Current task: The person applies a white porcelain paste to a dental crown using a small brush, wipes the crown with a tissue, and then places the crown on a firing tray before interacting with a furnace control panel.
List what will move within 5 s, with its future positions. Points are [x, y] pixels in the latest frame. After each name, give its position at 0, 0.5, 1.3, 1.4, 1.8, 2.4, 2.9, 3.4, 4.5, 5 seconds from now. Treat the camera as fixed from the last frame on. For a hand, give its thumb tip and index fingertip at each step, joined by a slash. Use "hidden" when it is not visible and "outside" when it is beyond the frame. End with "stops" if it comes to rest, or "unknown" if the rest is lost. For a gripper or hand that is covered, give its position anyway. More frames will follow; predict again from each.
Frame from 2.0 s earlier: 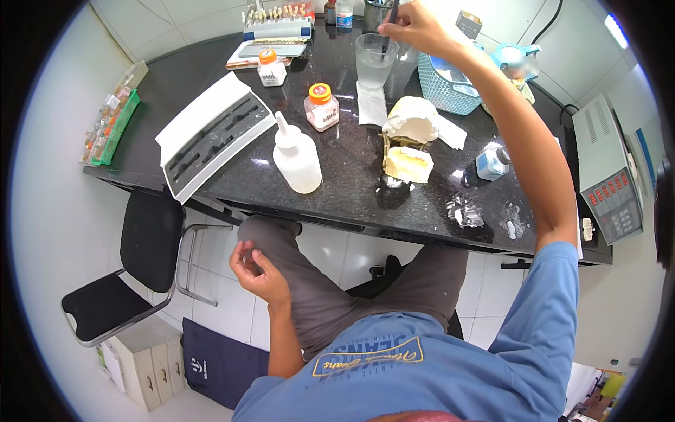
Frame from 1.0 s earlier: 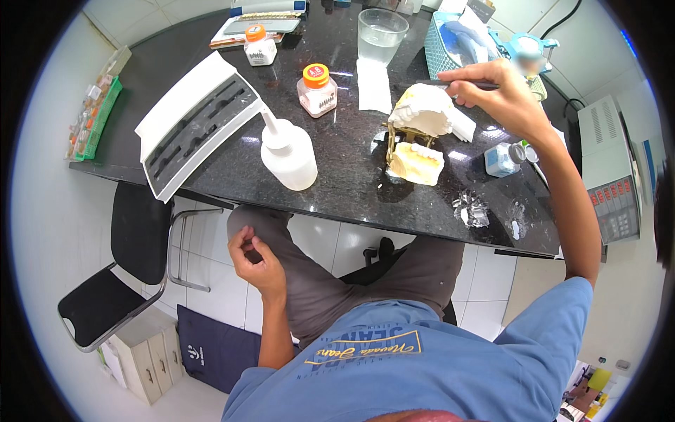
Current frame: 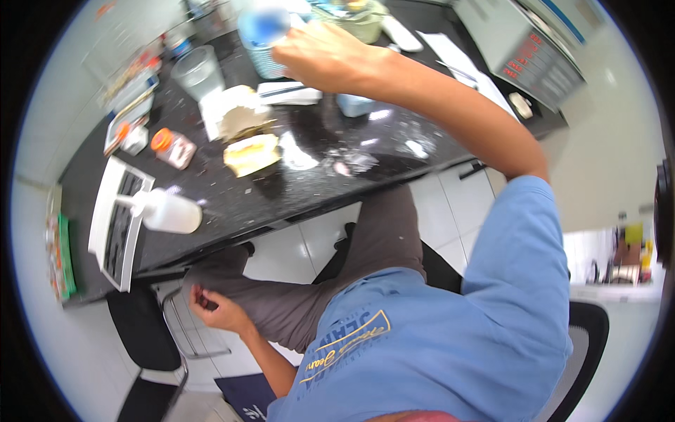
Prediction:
dark-handled small brush: [283, 92] [283, 92] [283, 92] [283, 92] [283, 92] [283, 92] [283, 92] [283, 92] [283, 92] [260, 71]
beige honeycomb firing tray: [521, 104] [521, 104] [521, 104] [521, 104] [524, 103] [468, 113] [457, 117] [457, 117] [451, 118] [451, 118]
metal dental bridge with white crown: hidden hidden [525, 104] [525, 104] [508, 105] [464, 108] [453, 112] [452, 113] [294, 191] [272, 195]
left hand: [206, 291]/[195, 284] [275, 265]/[280, 267] [431, 234]/[439, 219] [454, 228]/[461, 216] [489, 183]/[493, 172] [447, 121]/[446, 103] [447, 120]/[446, 103] [445, 120]/[445, 108] [291, 206]/[297, 197] [266, 213]/[282, 201]
right hand: [289, 68]/[293, 58] [545, 145]/[532, 137] [522, 120]/[542, 109] [518, 117]/[539, 104] [521, 114]/[536, 100] [467, 137]/[473, 93] [455, 145]/[461, 98] [455, 146]/[461, 98] [302, 37]/[293, 33] [274, 81]/[266, 76]

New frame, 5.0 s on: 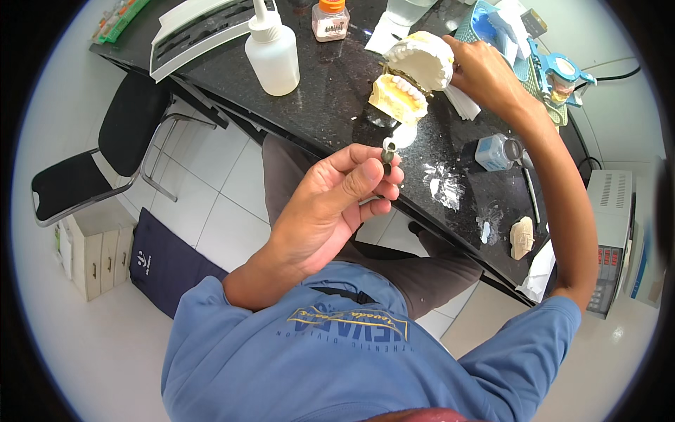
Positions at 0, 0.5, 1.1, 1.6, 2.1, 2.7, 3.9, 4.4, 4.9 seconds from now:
dark-handled small brush: [463, 52] [468, 19] outside [494, 0] [448, 40] [483, 231] [449, 220] stops
metal dental bridge with white crown: [388, 151] [373, 161] [374, 203] [357, 187] [359, 180] [406, 156] [407, 161] stops
left hand: [371, 160]/[387, 163] [359, 171]/[371, 163] [371, 212]/[371, 200] [353, 196]/[355, 182] [351, 192]/[351, 179] [396, 169]/[395, 155] [394, 173]/[394, 158] unknown
right hand: [452, 68]/[451, 58] [488, 56]/[476, 46] outside outside [447, 41]/[437, 35] [478, 247]/[499, 232] [447, 234]/[465, 226] [441, 234]/[459, 225] [440, 234]/[458, 227]

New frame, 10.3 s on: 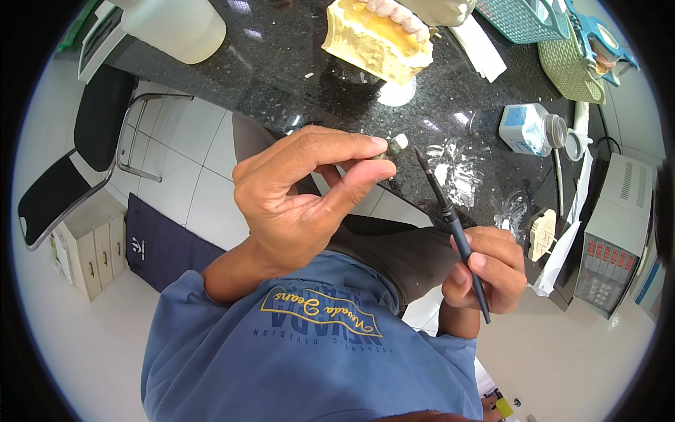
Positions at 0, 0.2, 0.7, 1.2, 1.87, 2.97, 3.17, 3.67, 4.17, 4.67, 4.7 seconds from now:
dark-handled small brush: [458, 231] [450, 228] [450, 228] [450, 228] [449, 228] [451, 229] [453, 229] [493, 220] [578, 314] [577, 277] [573, 276]
metal dental bridge with white crown: [394, 147] [395, 145] [395, 145] [396, 145] [395, 145] [396, 147] [396, 147] [397, 148] [351, 150] [529, 252] [535, 256]
left hand: [383, 166]/[375, 142] [384, 167]/[374, 143] [378, 166]/[371, 141] [377, 165]/[370, 141] [378, 166]/[371, 141] [377, 169]/[372, 146] [379, 170]/[371, 145] [381, 175]/[374, 146] [341, 170]/[334, 149] [510, 257]/[530, 252] [516, 261]/[535, 255]
right hand: [445, 256]/[472, 254] [440, 254]/[467, 251] [440, 253]/[470, 253] [439, 254]/[468, 252] [438, 254]/[467, 253] [438, 256]/[468, 253] [441, 258]/[471, 251] [487, 275]/[506, 248] [537, 354]/[566, 316] [577, 262]/[580, 258] [573, 261]/[576, 259]

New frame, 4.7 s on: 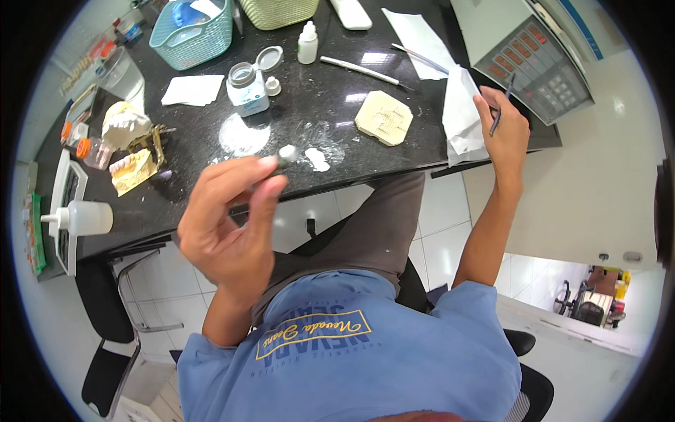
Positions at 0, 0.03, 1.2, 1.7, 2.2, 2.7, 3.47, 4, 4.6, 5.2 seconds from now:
dark-handled small brush: [502, 105] [500, 110] [483, 108] [449, 135] [433, 143] [540, 115] [375, 149] [349, 180] [347, 181] [345, 184]
metal dental bridge with white crown: [283, 158] [294, 154] [373, 179] [364, 176] [356, 173] [348, 171] [276, 172] [278, 166] [279, 168] [274, 172]
large white tissue: [463, 116] [463, 118] [423, 125] [384, 159] [367, 161] [506, 89] [459, 100] stops
left hand: [277, 178]/[264, 162] [286, 174]/[274, 158] [354, 172]/[357, 152] [356, 186]/[358, 168] [348, 186]/[351, 169] [330, 179]/[333, 164] [269, 188]/[265, 177] [283, 193]/[274, 174] [284, 193]/[275, 173] unknown
right hand: [481, 95]/[488, 90] [479, 100]/[488, 96] [457, 131]/[452, 120] [426, 168]/[411, 170] [404, 189]/[389, 180] [529, 98]/[527, 87] [383, 178]/[381, 142] [357, 190]/[351, 169] [354, 194]/[350, 174] [348, 194]/[346, 175]

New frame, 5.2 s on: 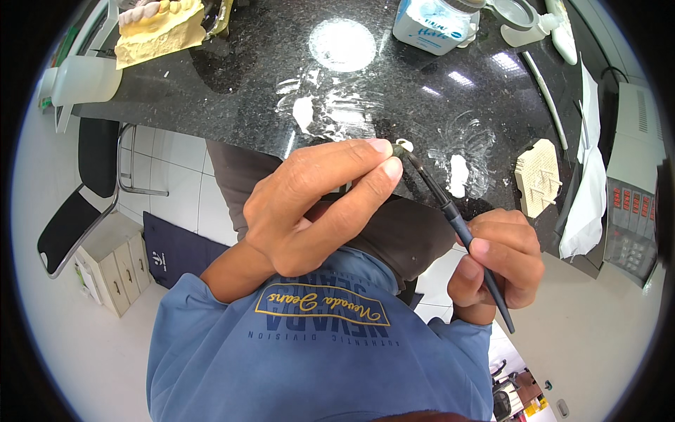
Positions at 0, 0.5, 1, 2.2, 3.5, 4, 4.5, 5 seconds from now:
dark-handled small brush: [466, 236] [504, 231] [481, 233] [460, 235] [448, 232] stops
metal dental bridge with white crown: [393, 154] [387, 159] [382, 153] stops
right hand: [456, 242]/[482, 240] [478, 265]/[510, 249] [460, 257]/[491, 250] [443, 255]/[473, 248] [430, 244]/[461, 241] [431, 244]/[462, 240] [433, 247]/[461, 242] [436, 247]/[465, 243]

